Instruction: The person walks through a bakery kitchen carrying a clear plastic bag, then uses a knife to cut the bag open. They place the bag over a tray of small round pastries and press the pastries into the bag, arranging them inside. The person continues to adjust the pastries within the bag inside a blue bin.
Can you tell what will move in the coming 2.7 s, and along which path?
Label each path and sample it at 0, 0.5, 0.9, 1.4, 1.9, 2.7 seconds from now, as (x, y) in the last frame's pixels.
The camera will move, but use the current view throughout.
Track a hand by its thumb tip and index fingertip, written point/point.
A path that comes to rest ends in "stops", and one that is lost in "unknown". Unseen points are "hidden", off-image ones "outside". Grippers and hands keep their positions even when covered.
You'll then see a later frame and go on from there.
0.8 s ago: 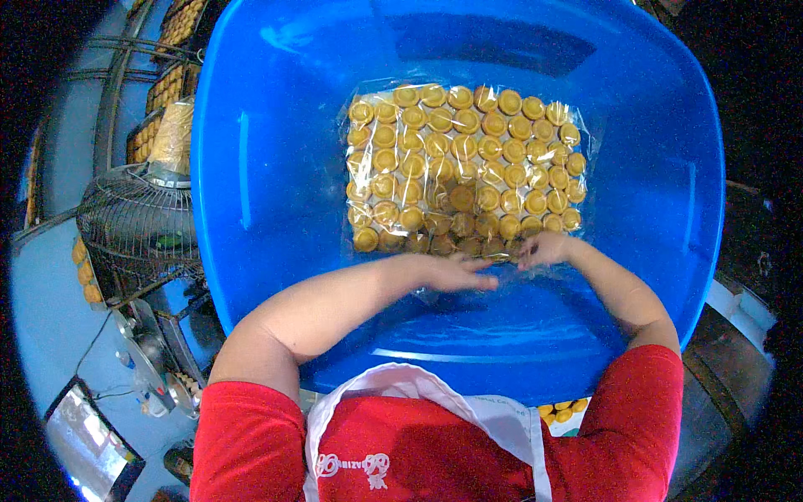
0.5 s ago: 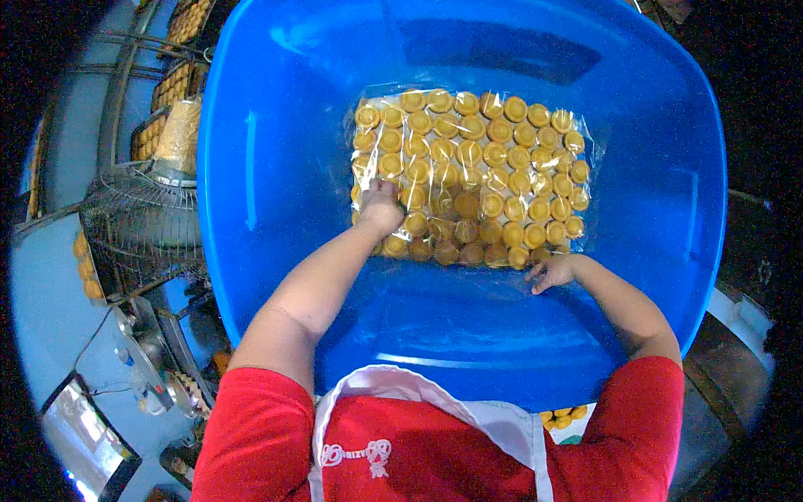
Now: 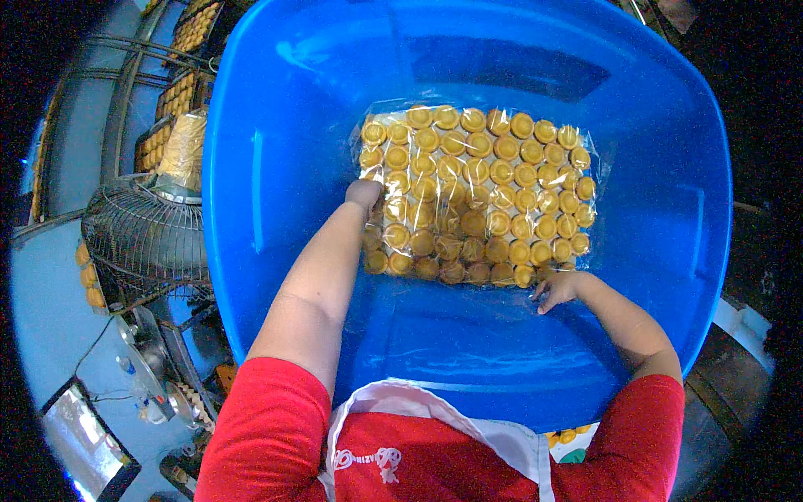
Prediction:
left hand: (374, 199)/(374, 197) (378, 174)/(354, 142) (407, 259)/(400, 209) (434, 278)/(429, 253) (406, 189)/(406, 176) (377, 113)/(378, 100)
right hand: (539, 316)/(535, 301) (540, 317)/(533, 299) (540, 316)/(534, 296) (530, 307)/(537, 299) (525, 236)/(541, 230) (489, 221)/(481, 191)

